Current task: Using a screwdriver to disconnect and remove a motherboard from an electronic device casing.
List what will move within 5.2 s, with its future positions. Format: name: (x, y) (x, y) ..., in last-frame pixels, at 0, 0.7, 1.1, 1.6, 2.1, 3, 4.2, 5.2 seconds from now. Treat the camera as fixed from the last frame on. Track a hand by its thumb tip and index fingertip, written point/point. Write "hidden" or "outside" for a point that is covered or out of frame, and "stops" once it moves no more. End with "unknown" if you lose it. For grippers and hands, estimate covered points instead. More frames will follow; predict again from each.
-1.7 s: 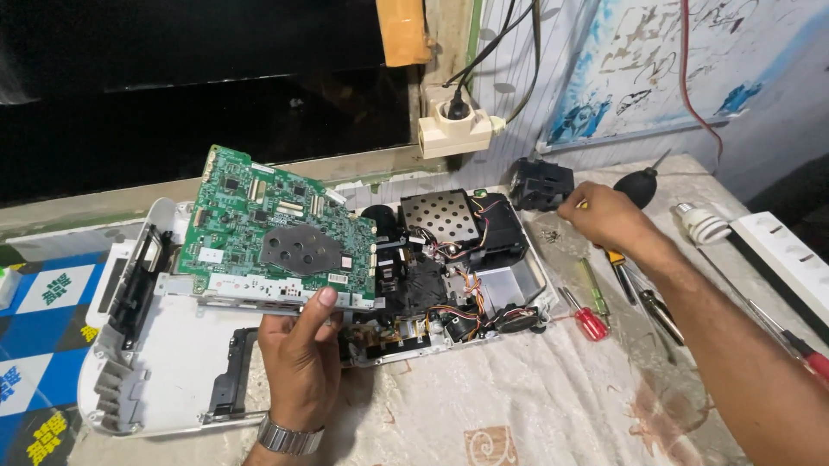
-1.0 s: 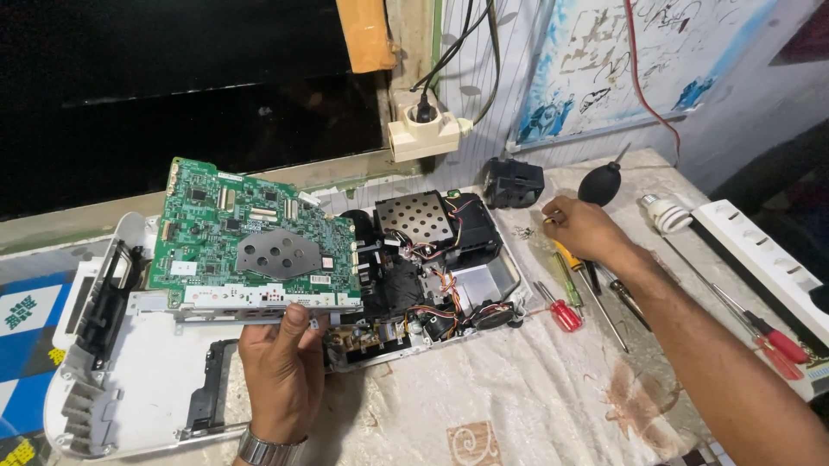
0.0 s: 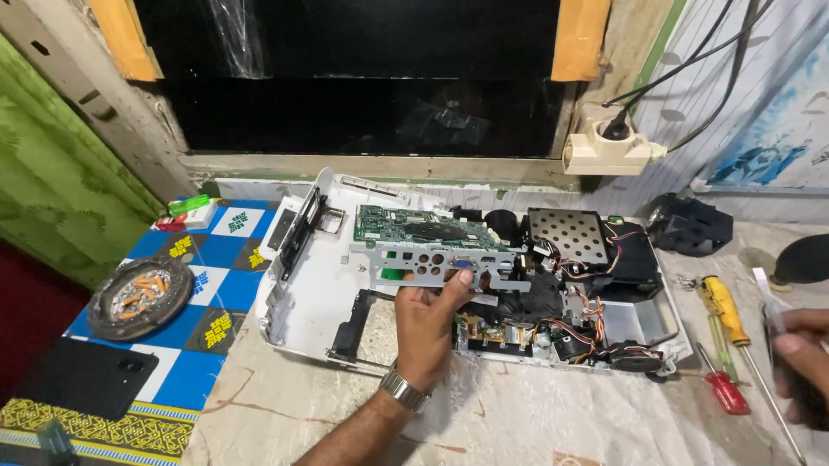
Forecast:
green motherboard: (427, 230) (409, 245) (405, 243) (404, 244) (392, 247) (382, 246) stops
perforated metal port bracket: (438, 268) (438, 283) (441, 287) (440, 287) (429, 280) (422, 276) (418, 274) (414, 272)
black-handled screwdriver: (785, 362) (534, 328) (540, 330) (535, 310) (533, 292) (530, 279) (533, 274) (535, 273)
left hand: (468, 280)/(438, 316) (468, 301)/(472, 299) (456, 313)/(470, 278) (448, 315)/(467, 279) (448, 304)/(457, 272) (442, 302)/(448, 267) (439, 296)/(445, 263) (441, 292)/(440, 260)
right hand: (783, 335)/(777, 320) (534, 341)/(515, 301) (544, 330)/(511, 301) (546, 344)/(512, 300) (580, 301)/(564, 289) (576, 281)/(550, 275) (564, 279)/(552, 269) (543, 284)/(533, 265)

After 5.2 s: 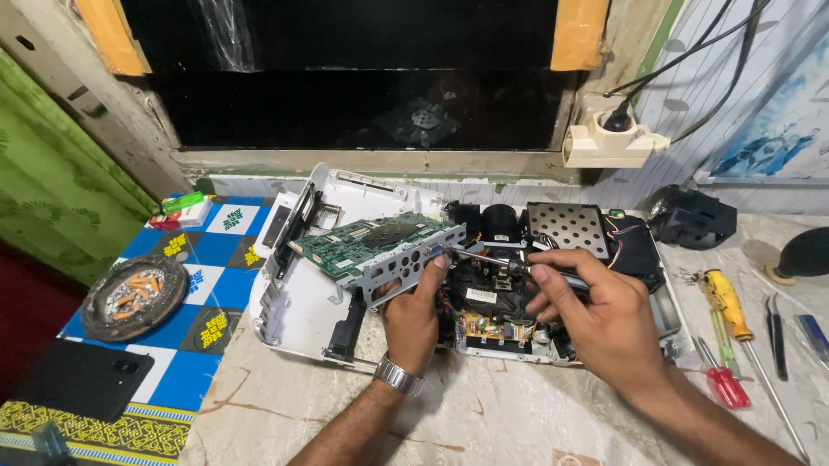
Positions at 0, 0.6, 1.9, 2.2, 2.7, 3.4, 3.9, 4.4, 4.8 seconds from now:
green motherboard: (370, 245) (378, 245) (371, 248) (390, 246) (386, 242) stops
perforated metal port bracket: (409, 268) (410, 267) (402, 277) (416, 280) (426, 274) (425, 280) (426, 282) (432, 276) (425, 278)
black-handled screwdriver: (531, 269) (613, 275) (792, 324) (799, 314) (537, 307) (529, 305) (518, 302) (523, 294) (529, 289)
left hand: (437, 287)/(436, 255) (430, 291)/(434, 256) (418, 305)/(434, 269) (450, 293)/(449, 274) (433, 301)/(450, 270) (431, 307)/(453, 274) (418, 306)/(459, 278) (429, 300)/(457, 271) (431, 302)/(451, 268)
right hand: (540, 281)/(530, 261) (629, 297)/(642, 272) (800, 342)/(811, 341) (823, 330)/outside (546, 331)/(541, 296) (542, 325)/(537, 294) (535, 329)/(521, 292) (534, 326)/(522, 288) (581, 305)/(548, 278)

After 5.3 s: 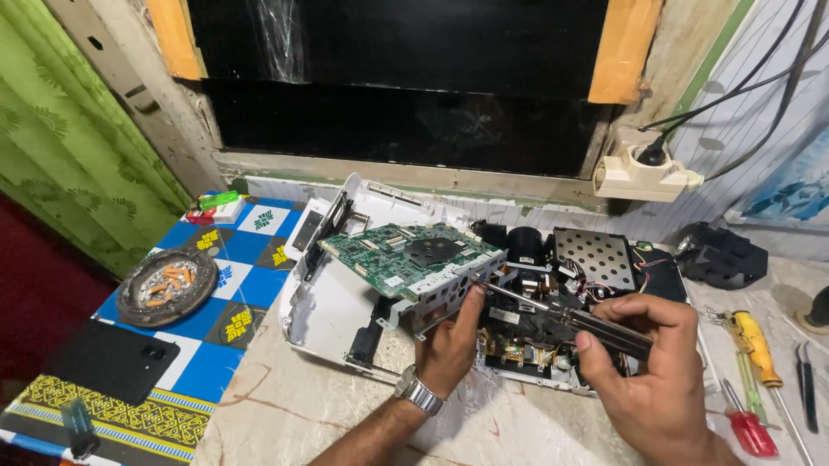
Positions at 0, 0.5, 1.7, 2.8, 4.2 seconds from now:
black-handled screwdriver: (566, 316) (563, 311) (564, 305) (565, 307) (589, 301)
right hand: (584, 340)/(626, 306) (590, 328)/(607, 300) (587, 328)/(607, 297) (582, 326)/(606, 288) (616, 322)/(637, 297)

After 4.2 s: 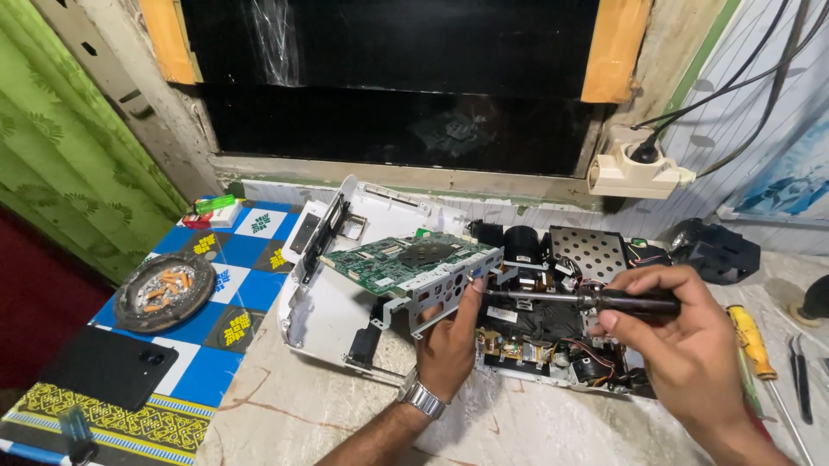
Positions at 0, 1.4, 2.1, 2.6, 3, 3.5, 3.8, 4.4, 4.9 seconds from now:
green motherboard: (411, 261) (430, 277) (432, 278) (416, 282) (403, 276) (417, 275) (408, 281) (458, 270) (507, 283)
perforated metal port bracket: (448, 289) (488, 329) (490, 331) (468, 331) (445, 334) (457, 336) (450, 336) (480, 317) (513, 356)
black-handled screwdriver: (583, 299) (525, 377) (519, 375) (560, 361) (721, 341) (762, 332) (824, 317) (799, 356) (792, 346)
left hand: (460, 322)/(475, 284) (501, 319)/(497, 327) (497, 325)/(498, 326) (489, 346)/(484, 317) (464, 312)/(493, 306) (484, 331)/(506, 315) (475, 348)/(487, 321) (484, 343)/(505, 318) (516, 378)/(543, 361)
right hand: (610, 319)/(630, 294) (512, 318)/(510, 317) (511, 314)/(506, 302) (508, 318)/(515, 317) (646, 294)/(641, 296) (720, 301)/(732, 307) (800, 263)/(814, 285) (802, 381)/(807, 373) (654, 325)/(625, 306)

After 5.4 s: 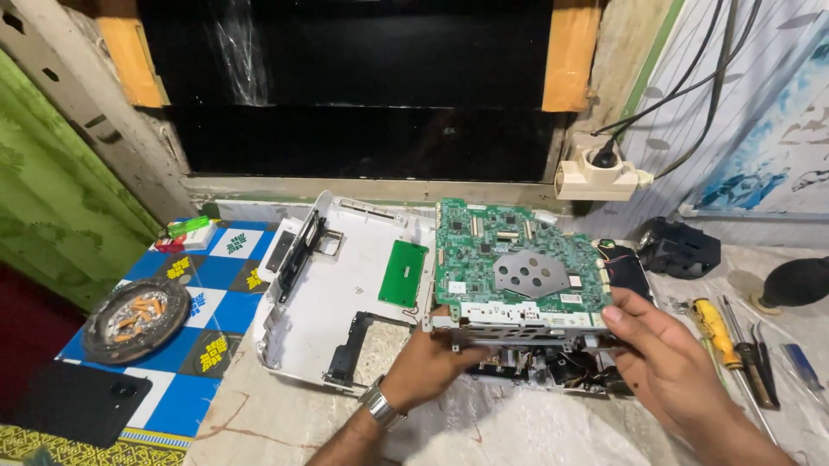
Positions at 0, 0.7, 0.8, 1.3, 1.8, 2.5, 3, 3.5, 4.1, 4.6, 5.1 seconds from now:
green motherboard: (518, 268) (499, 285) (496, 281) (407, 219) (326, 192) (286, 182) (374, 209) (407, 224) (523, 297) (525, 309) (528, 310)
perforated metal port bracket: (525, 338) (515, 351) (514, 350) (541, 271) (435, 263) (364, 264) hidden hidden (355, 276) stops
left hand: (488, 350)/(484, 334) (439, 285)/(426, 270) (436, 282)/(441, 263) (372, 258)/(368, 246) (290, 243)/(266, 254) (264, 242)/(264, 235) (323, 239)/(327, 219) (356, 247)/(360, 225) (471, 314)/(439, 331) (511, 330)/(470, 286) (489, 326)/(433, 295)
right hand: (611, 314)/(601, 298) (592, 336)/(580, 314) (597, 333)/(582, 312) (596, 323)/(612, 305) (431, 324)/(434, 322) (388, 332)/(377, 343) (361, 319)/(367, 317) (374, 347)/(381, 332) (558, 327)/(629, 261) (568, 324)/(581, 296) (596, 318)/(608, 294)

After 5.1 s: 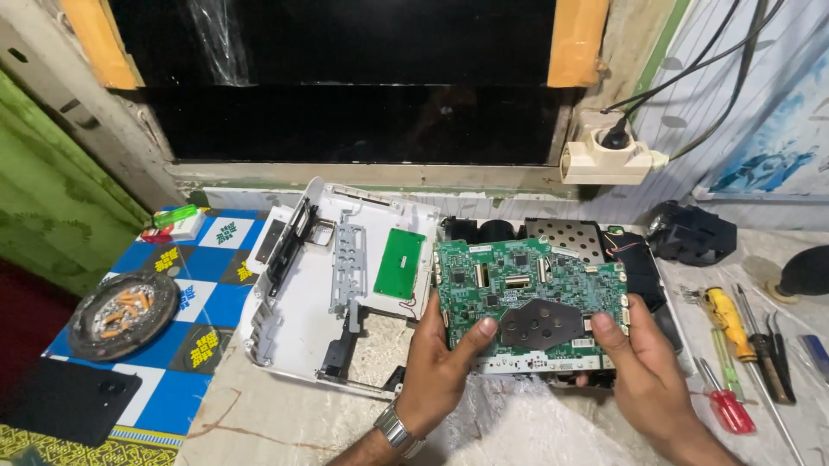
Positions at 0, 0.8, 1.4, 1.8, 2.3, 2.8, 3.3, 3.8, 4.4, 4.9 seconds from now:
green motherboard: (531, 304) (519, 327) (513, 328) (520, 329) (524, 338) (526, 337) (522, 335) (531, 283) (526, 276) (537, 277)
left hand: (489, 323)/(430, 287) (485, 303)/(415, 268) (482, 298)/(403, 273) (470, 303)/(413, 271) (463, 310)/(460, 305) (478, 314)/(461, 295) (457, 314)/(427, 274) (429, 292)/(428, 246) (456, 301)/(459, 275) (462, 306)/(470, 281)
right hand: (604, 314)/(616, 285) (594, 332)/(611, 300) (587, 336)/(593, 306) (557, 319)/(623, 285) (545, 303)/(585, 297) (577, 288)/(577, 304) (589, 296)/(576, 295) (624, 309)/(636, 300) (594, 304)/(624, 286) (619, 304)/(635, 247)

